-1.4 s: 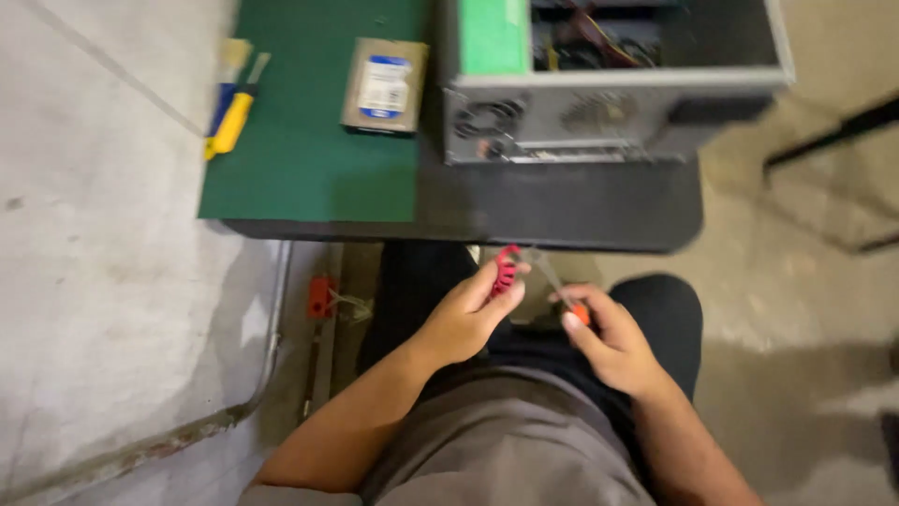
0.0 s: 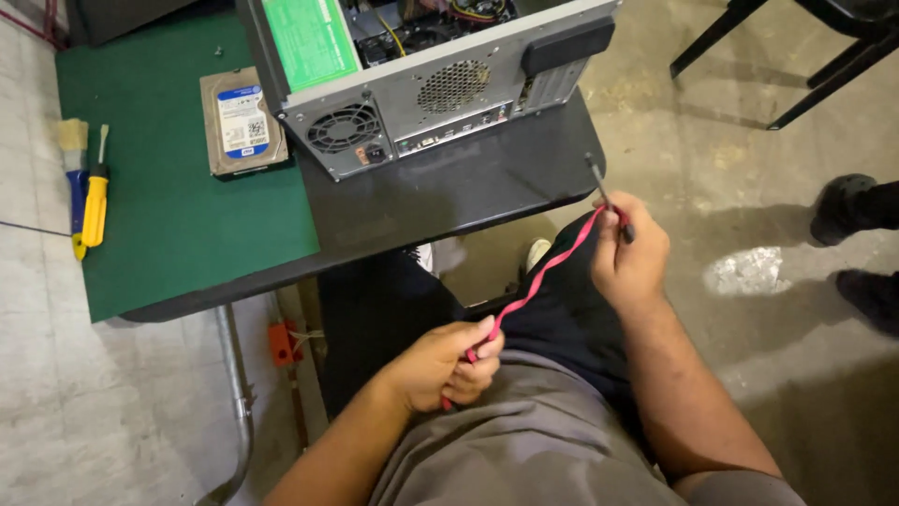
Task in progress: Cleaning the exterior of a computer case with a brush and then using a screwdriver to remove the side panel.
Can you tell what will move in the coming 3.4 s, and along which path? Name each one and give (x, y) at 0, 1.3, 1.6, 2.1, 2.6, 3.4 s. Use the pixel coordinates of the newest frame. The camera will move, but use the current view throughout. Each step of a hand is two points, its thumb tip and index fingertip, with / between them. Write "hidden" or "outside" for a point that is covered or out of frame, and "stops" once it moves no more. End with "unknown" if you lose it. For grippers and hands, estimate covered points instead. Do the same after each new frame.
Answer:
red coiled SATA cable: (535, 285) (517, 310) (572, 305) (582, 272) (519, 322) (513, 337)
screwdriver with orange and black handle: (611, 205) (489, 283) (487, 239) (470, 265) (477, 297) (502, 343)
left hand: (495, 318)/(481, 355) (503, 250)/(477, 284) (478, 193)/(464, 248) (460, 207)/(453, 246) (409, 190)/(383, 228) (357, 194)/(337, 236)
right hand: (614, 215)/(595, 207) (494, 292)/(516, 285) (490, 261)/(488, 235) (460, 277)/(494, 269) (468, 297)/(499, 295) (499, 354)/(521, 324)

